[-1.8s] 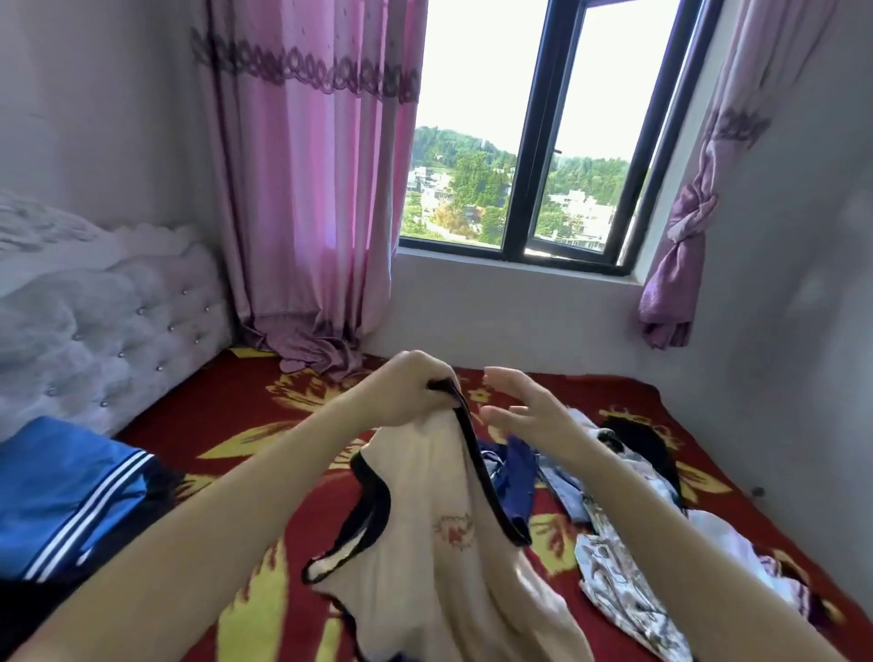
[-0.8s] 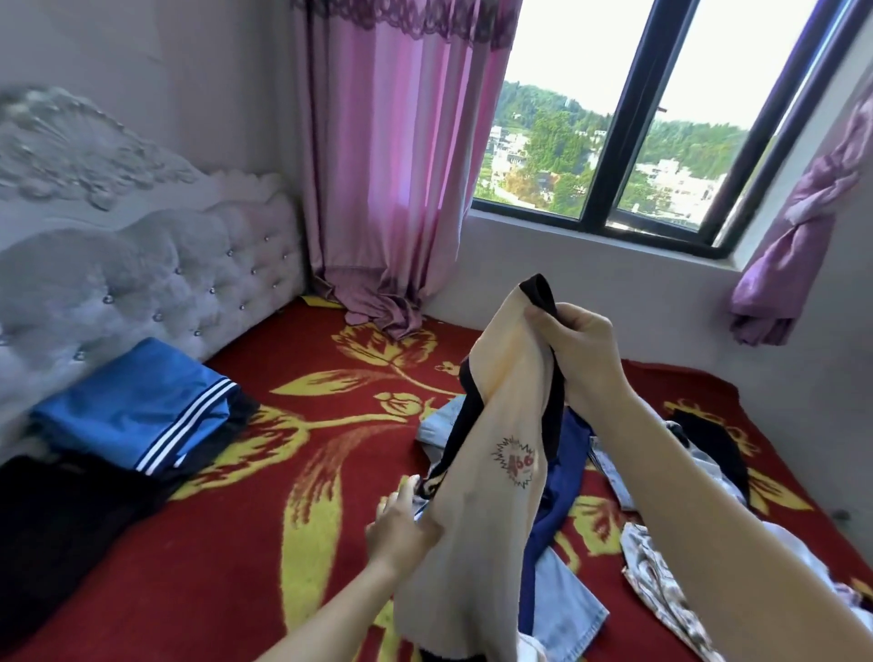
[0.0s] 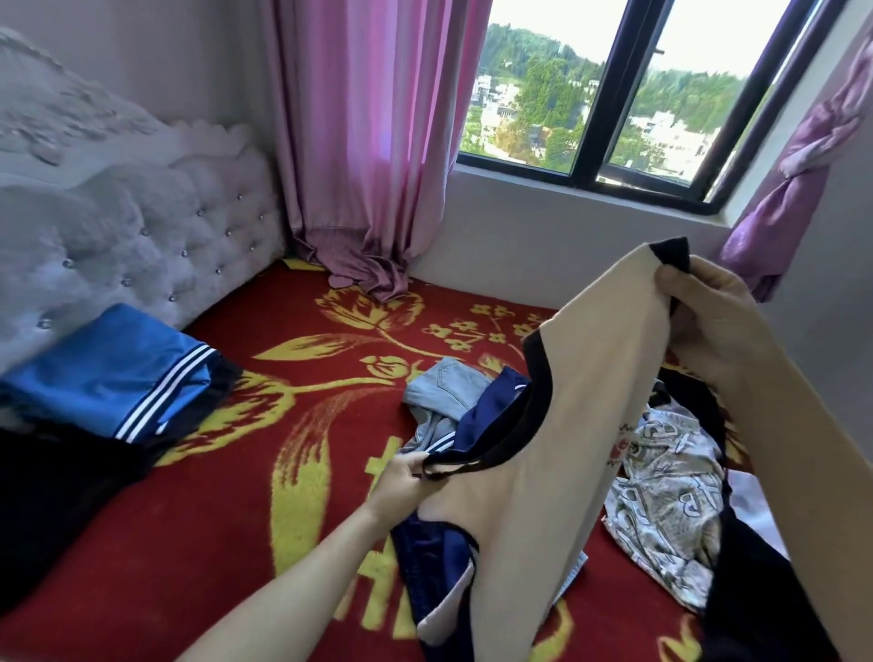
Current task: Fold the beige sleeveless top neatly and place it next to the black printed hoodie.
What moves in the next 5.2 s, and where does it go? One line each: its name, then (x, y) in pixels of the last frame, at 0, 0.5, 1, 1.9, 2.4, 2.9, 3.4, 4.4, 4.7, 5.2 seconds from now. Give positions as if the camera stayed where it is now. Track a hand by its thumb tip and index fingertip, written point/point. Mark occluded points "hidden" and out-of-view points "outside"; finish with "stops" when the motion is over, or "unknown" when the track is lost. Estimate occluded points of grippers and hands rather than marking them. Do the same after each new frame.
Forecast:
beige sleeveless top: (552, 478) (455, 467) (369, 500) (352, 451) (355, 493) (349, 498) (350, 499) (360, 528) (371, 563) (361, 562)
left hand: (447, 479)/(444, 482) (297, 360)/(299, 366) (223, 395)/(244, 397) (266, 342)/(251, 317) (240, 587)/(233, 593) (290, 580)/(280, 594) (256, 591)/(254, 579) (229, 638)/(234, 642) outside (229, 618)/(219, 637)
right hand: (676, 276)/(648, 262) (644, 341)/(633, 335) (533, 389)/(535, 395) (395, 367)/(420, 340) (430, 548)/(454, 546) (470, 535)/(490, 525) (498, 523)/(496, 521) (527, 543)/(523, 538) (561, 594)/(570, 600) (427, 517)/(443, 500)

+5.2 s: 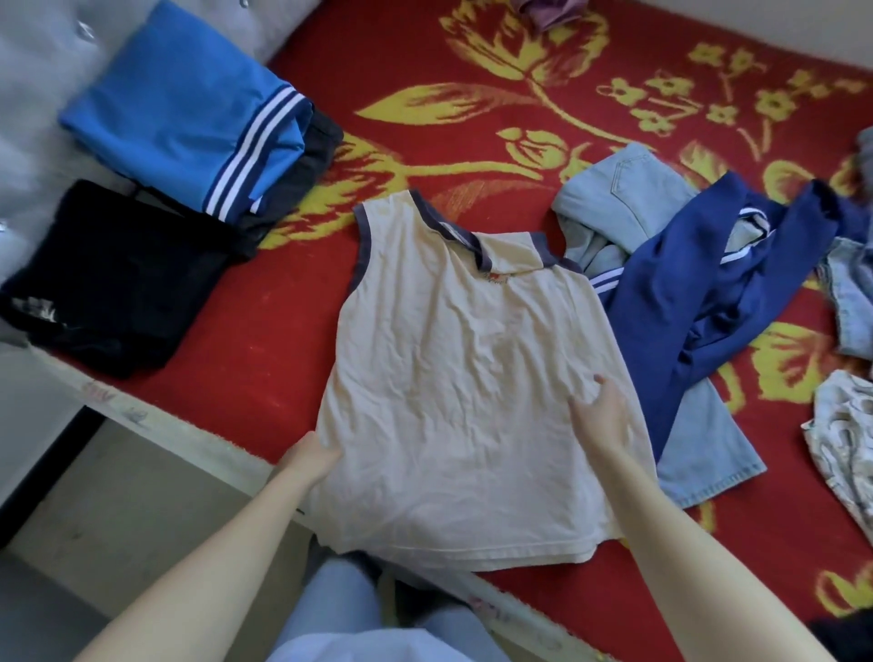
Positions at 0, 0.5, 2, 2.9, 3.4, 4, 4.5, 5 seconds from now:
beige sleeveless top: (467, 396) (467, 396) (489, 398) (488, 394) (484, 401) (482, 443) (487, 456) (489, 461)
left hand: (339, 444)/(331, 455) (330, 296)/(324, 287) (353, 370)/(348, 359) (344, 286)/(347, 270) (357, 291)/(374, 286) (316, 391)/(359, 383) (356, 412)/(397, 406) (361, 445)/(395, 437)
right hand: (575, 394)/(598, 373) (482, 298)/(486, 291) (570, 336)/(564, 338) (561, 269)/(568, 246) (535, 278)/(530, 278) (617, 372)/(607, 376) (629, 423)/(614, 406) (619, 415)/(612, 410)

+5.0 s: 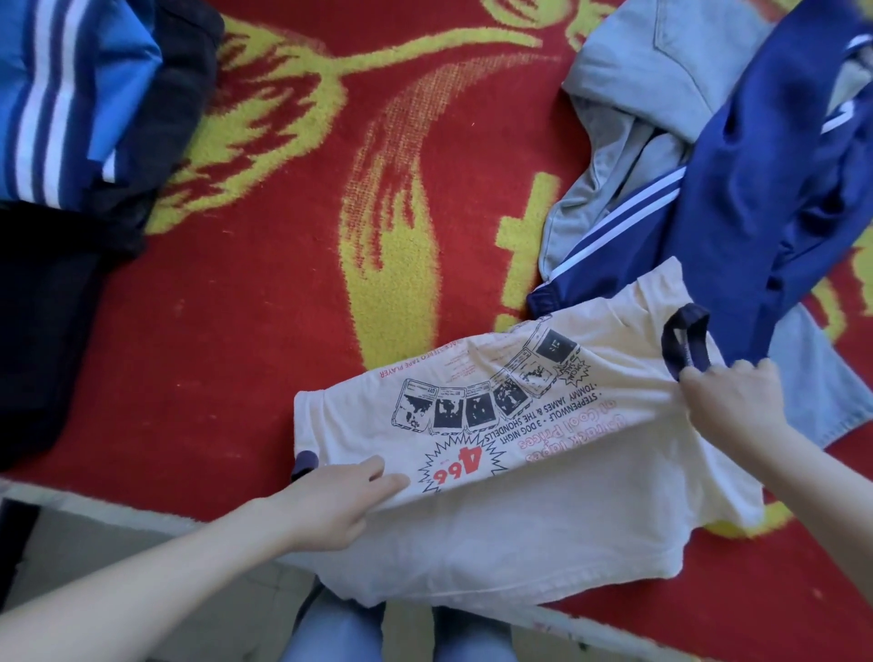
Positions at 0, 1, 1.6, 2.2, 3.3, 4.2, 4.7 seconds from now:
beige sleeveless top: (525, 450) (562, 546) (573, 543) (595, 468) (441, 384) (448, 373) hidden
left hand: (364, 498)/(406, 469) (339, 582)/(307, 598) (378, 598)/(383, 560) (313, 357)/(312, 333) (353, 376)/(341, 351) (342, 368)/(371, 344) outside
right hand: (707, 387)/(691, 378) (825, 466)/(809, 460) (698, 471)/(750, 439) (779, 495)/(795, 498) (469, 443)/(486, 406) (544, 434)/(522, 416) (363, 298)/(194, 270)

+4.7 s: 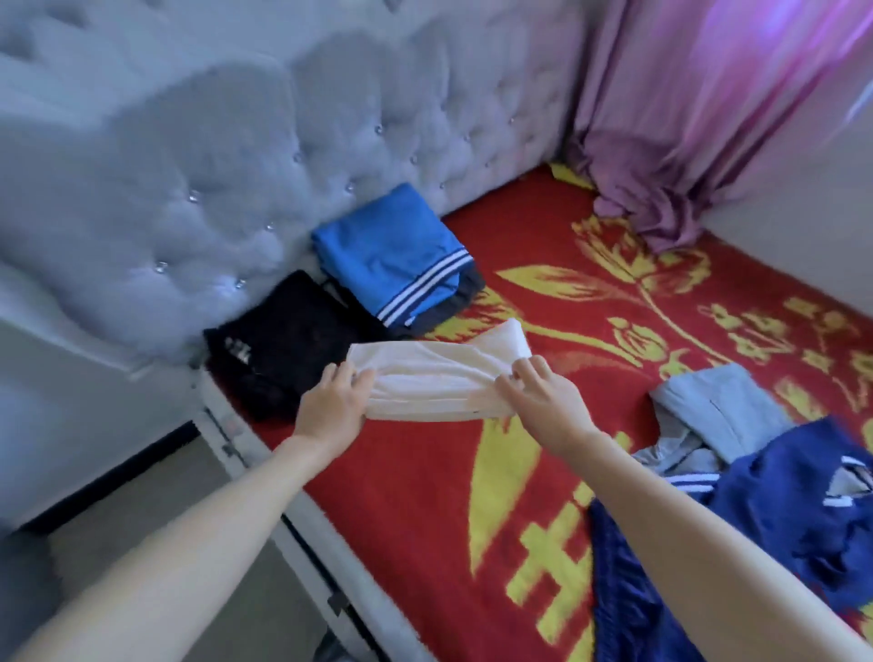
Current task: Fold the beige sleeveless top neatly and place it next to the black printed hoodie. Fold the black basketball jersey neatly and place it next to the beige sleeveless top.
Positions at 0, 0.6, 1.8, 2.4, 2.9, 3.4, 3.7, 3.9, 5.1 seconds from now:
beige sleeveless top: (436, 378) (298, 330) (289, 320) stops
left hand: (332, 429)/(354, 398) (155, 364)/(171, 308) (431, 383)/(442, 350) outside (740, 612)/(752, 569) outside/(798, 615) outside outside outside
right hand: (545, 425)/(514, 387) (347, 303)/(314, 282) (553, 538)/(578, 480) outside outside outside outside outside outside

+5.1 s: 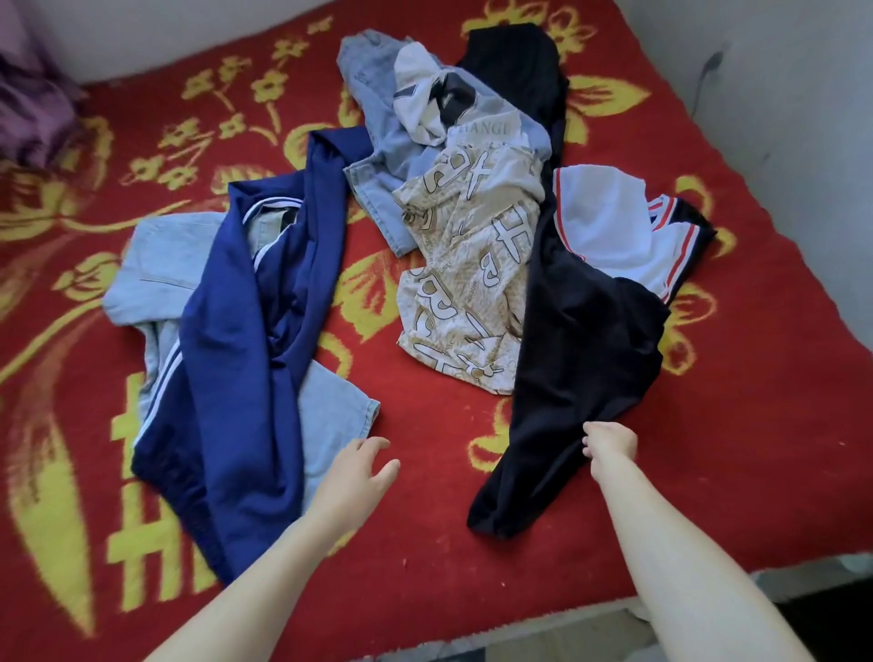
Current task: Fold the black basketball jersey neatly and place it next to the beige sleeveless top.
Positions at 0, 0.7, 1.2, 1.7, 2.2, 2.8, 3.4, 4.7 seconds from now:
black basketball jersey with white sleeves: (593, 341) (602, 349) (773, 522) outside outside outside (202, 526) outside
left hand: (396, 451)/(388, 432) (365, 519)/(360, 503) (342, 505)/(352, 482) unknown
right hand: (587, 431)/(584, 429) (622, 429)/(618, 433) unknown

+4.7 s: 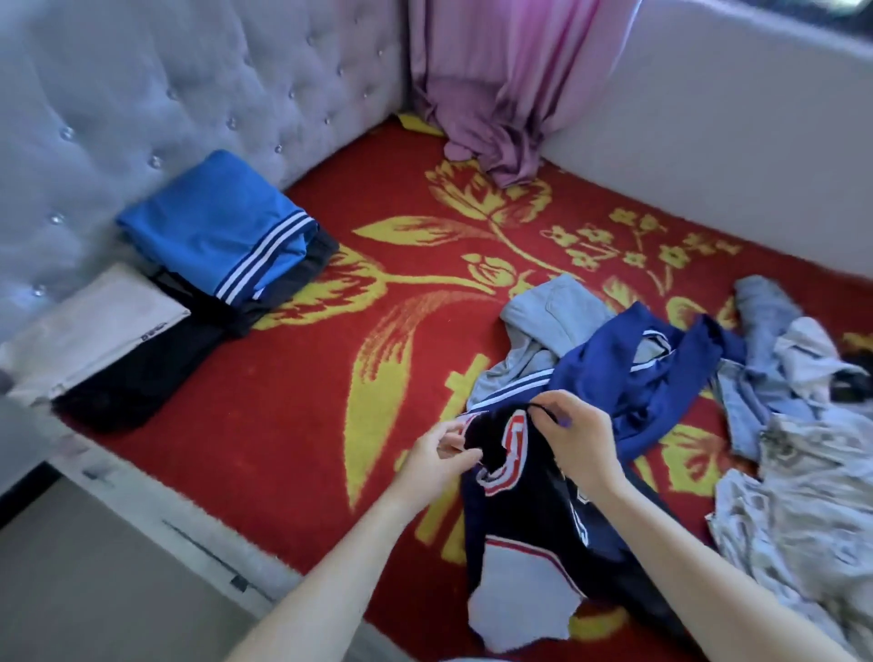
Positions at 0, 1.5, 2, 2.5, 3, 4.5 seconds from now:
black basketball jersey with white sleeves: (539, 532) (697, 588) (574, 512) (524, 527) (487, 559) (332, 532)
left hand: (490, 456)/(473, 430) (510, 286)/(558, 203) (610, 155)/(768, 71) (587, 128)/(798, 45) (580, 198)/outside (74, 425)/(65, 424)
right hand: (531, 408)/(526, 405) outside (750, 437)/(805, 432) (688, 444)/(696, 363) (635, 417)/(584, 361) (549, 402)/(532, 400)

